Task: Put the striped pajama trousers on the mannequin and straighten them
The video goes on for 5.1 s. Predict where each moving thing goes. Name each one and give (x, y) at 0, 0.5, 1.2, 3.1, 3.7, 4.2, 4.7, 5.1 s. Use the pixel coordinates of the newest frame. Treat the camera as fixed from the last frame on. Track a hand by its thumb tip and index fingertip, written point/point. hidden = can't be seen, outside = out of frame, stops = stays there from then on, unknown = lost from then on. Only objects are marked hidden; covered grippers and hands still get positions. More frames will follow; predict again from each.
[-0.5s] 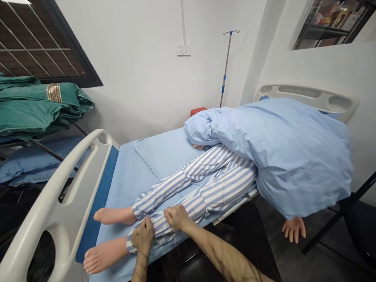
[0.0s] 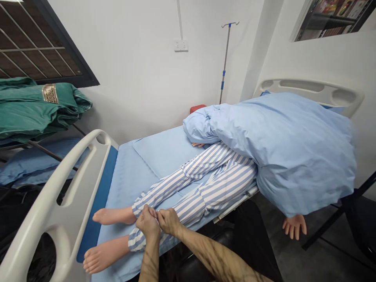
blue and white striped pajama trousers: (194, 190) (192, 191) (193, 194) (199, 188) (199, 189) (203, 185) stops
left hand: (146, 205)/(149, 217) (156, 215)/(159, 221) (161, 206)/(162, 217) (201, 176)/(204, 184) (206, 184)/(208, 193) (209, 169)/(211, 178) (214, 178)/(216, 183) (214, 181)/(214, 191)
right hand: (157, 214)/(160, 222) (164, 206)/(171, 214) (183, 190)/(189, 198) (205, 177)/(209, 185) (215, 170)/(221, 178) (216, 175)/(220, 183) (216, 175)/(219, 183) (223, 164)/(228, 172)

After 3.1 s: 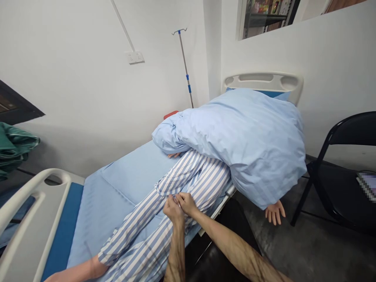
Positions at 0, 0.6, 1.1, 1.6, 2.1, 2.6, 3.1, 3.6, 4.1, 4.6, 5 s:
blue and white striped pajama trousers: (170, 210) (170, 212) (173, 206) (172, 206) (171, 206) (173, 205) (170, 203) (170, 203) (172, 201) (170, 202) (170, 199)
left hand: (170, 196)/(175, 204) (180, 201)/(184, 210) (176, 186)/(180, 196) (187, 192)/(192, 197) (187, 196)/(189, 206) (182, 189)/(186, 198) (190, 189)/(193, 195) (188, 194)/(190, 203) (185, 178)/(188, 187) (195, 180)/(198, 188) (195, 186)/(195, 196)
right hand: (177, 194)/(182, 202) (184, 185)/(191, 192) (188, 189)/(194, 196) (188, 188)/(193, 196) (189, 177)/(197, 184) (189, 186)/(193, 193) (189, 185)/(194, 192) (192, 175)/(199, 182) (194, 180)/(199, 187) (195, 174)/(200, 181) (198, 164)/(203, 171)

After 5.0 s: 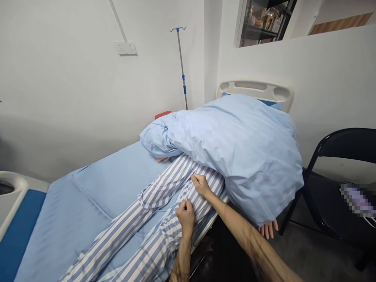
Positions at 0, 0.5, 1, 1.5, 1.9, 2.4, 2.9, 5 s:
blue and white striped pajama trousers: (156, 217) (158, 222) (157, 224) (156, 224) (158, 223) (157, 226) (146, 235) (154, 229)
left hand: (187, 200)/(186, 212) (192, 184)/(191, 197) (195, 181)/(197, 190) (197, 189)/(196, 199) (186, 193)/(185, 205) outside outside outside
right hand: (191, 174)/(197, 183) (197, 176)/(201, 185) (198, 178)/(200, 187) (196, 170)/(202, 177) (200, 172)/(205, 179) (199, 175)/(206, 182) (192, 179)/(201, 188) outside

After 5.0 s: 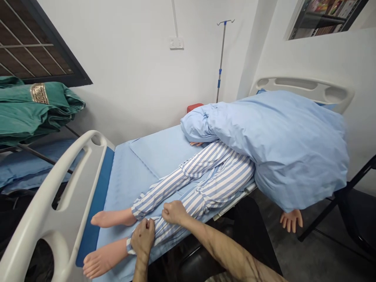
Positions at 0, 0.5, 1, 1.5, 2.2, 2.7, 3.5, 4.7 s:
blue and white striped pajama trousers: (194, 188) (193, 187) (195, 187) (194, 189) (194, 187) (194, 189) (196, 186) (200, 180)
left hand: (150, 221)/(150, 228) (138, 204)/(146, 213) unknown
right hand: (162, 207)/(166, 211) (159, 208)/(165, 215) (162, 203)/(169, 210) (179, 196)/(185, 203) (180, 193)/(185, 201) (197, 175)/(204, 182) (202, 178)/(204, 189) (213, 173)/(215, 182)

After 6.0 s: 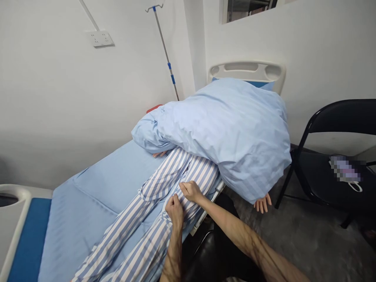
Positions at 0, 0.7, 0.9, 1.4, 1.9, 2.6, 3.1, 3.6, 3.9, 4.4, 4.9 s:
left hand: (175, 194)/(176, 204) (182, 184)/(186, 194) (181, 187)/(183, 197) (180, 188)/(182, 198) (178, 178)/(183, 185) (182, 186)/(184, 195) (177, 170)/(182, 179) (185, 178)/(190, 185) (187, 180)/(189, 189) (189, 172)/(191, 181) (193, 166)/(196, 174)
right hand: (180, 184)/(185, 192) (185, 177)/(189, 188) (185, 170)/(189, 181) (182, 177)/(187, 186) (186, 174)/(187, 186) (181, 172)/(187, 181) (185, 173)/(188, 182) (186, 169)/(191, 178) (188, 161)/(193, 170) (191, 164)/(195, 172) (194, 161)/(198, 170)

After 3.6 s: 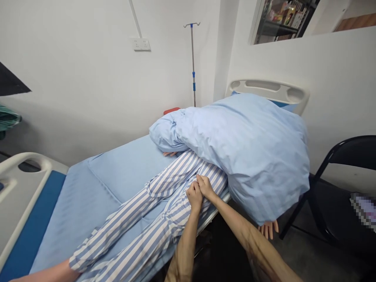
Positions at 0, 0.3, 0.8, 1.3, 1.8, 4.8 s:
left hand: (195, 182)/(198, 191) (196, 185)/(197, 195) (200, 177)/(201, 187) (204, 173)/(206, 181) (200, 178)/(203, 186) (106, 241)/(101, 228)
right hand: (198, 174)/(201, 184) (201, 166)/(205, 176) (203, 170)/(206, 179) (207, 167)/(209, 177) (207, 160)/(209, 169) (221, 247)/(222, 247)

